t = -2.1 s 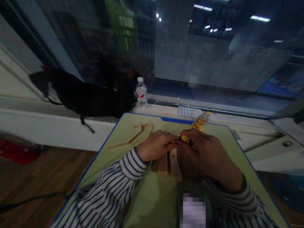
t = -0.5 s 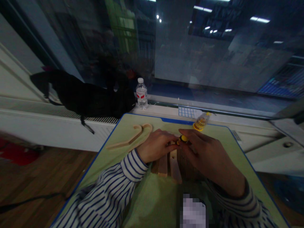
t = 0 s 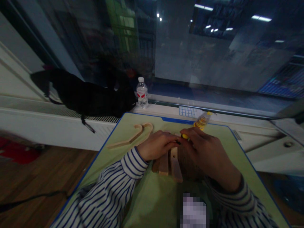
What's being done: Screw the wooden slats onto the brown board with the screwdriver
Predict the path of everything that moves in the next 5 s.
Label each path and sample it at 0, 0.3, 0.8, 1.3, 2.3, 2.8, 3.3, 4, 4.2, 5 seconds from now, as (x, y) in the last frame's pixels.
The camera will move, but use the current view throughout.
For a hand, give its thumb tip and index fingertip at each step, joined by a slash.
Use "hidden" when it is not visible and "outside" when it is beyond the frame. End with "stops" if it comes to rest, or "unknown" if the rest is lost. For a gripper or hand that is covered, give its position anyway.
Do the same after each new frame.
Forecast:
left hand: (179, 145)/(179, 148) (179, 146)/(179, 143) (179, 145)/(177, 146) (179, 146)/(177, 146) (177, 145)/(178, 147) (179, 146)/(178, 143) (178, 146)/(178, 146) (167, 155)/(163, 157) (168, 156)/(162, 157) (179, 184)/(179, 171)

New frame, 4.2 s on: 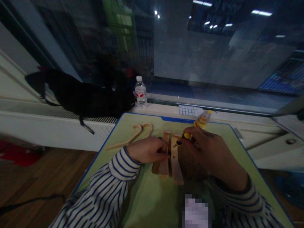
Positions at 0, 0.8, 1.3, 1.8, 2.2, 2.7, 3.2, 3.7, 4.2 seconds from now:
left hand: (168, 156)/(162, 158) (180, 186)/(179, 173) (180, 189)/(178, 175) (179, 188)/(179, 177) (177, 190)/(179, 173) (179, 145)/(179, 138) stops

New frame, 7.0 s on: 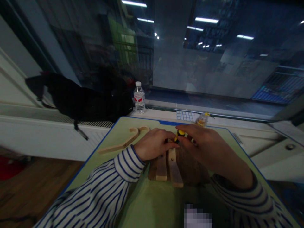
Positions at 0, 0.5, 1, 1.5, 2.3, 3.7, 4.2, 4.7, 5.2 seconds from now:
right hand: (182, 138)/(176, 129) (178, 140)/(178, 135) (180, 141)/(179, 132) (200, 198)/(203, 202) (196, 208)/(198, 210) (180, 134)/(174, 128) (179, 137)/(178, 134) (178, 136)/(180, 134) (178, 137)/(175, 133)

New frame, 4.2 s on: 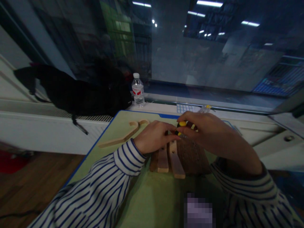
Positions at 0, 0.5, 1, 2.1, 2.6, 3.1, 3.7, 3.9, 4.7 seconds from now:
right hand: (180, 129)/(179, 127) (179, 128)/(181, 126) (179, 129)/(176, 126) (181, 131)/(175, 123) (177, 129)/(178, 125) (180, 127)/(174, 120) (178, 128)/(177, 123) (177, 128)/(179, 124) (181, 127)/(175, 121)

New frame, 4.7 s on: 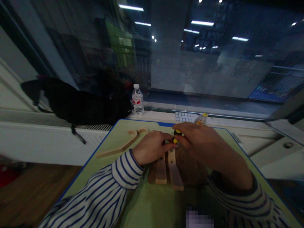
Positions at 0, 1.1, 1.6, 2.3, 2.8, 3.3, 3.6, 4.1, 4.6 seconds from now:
right hand: (179, 137)/(174, 130) (179, 137)/(172, 131) (177, 139)/(178, 137) (179, 140)/(173, 132) (178, 140)/(179, 139) (176, 139)/(179, 137) (180, 139)/(173, 132) (178, 140)/(179, 139) (177, 143)/(174, 140)

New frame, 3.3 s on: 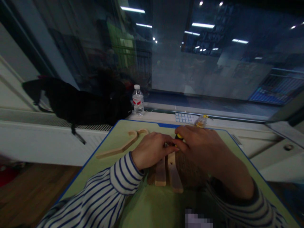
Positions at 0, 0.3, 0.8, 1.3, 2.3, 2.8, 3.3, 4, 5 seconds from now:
left hand: (178, 148)/(176, 147) (176, 147)/(174, 147) (174, 148)/(176, 149) (174, 149)/(173, 151) (161, 159)/(171, 154) (161, 160)/(171, 157) (162, 159)/(171, 156) (162, 159)/(171, 157) (176, 150)/(172, 151)
right hand: (175, 140)/(179, 138) (179, 141)/(173, 133) (177, 142)/(179, 141) (177, 144)/(173, 141) (178, 141)/(179, 141) (176, 141)/(178, 140) (178, 146)/(179, 144) (175, 141)/(181, 138) (177, 145)/(179, 144)

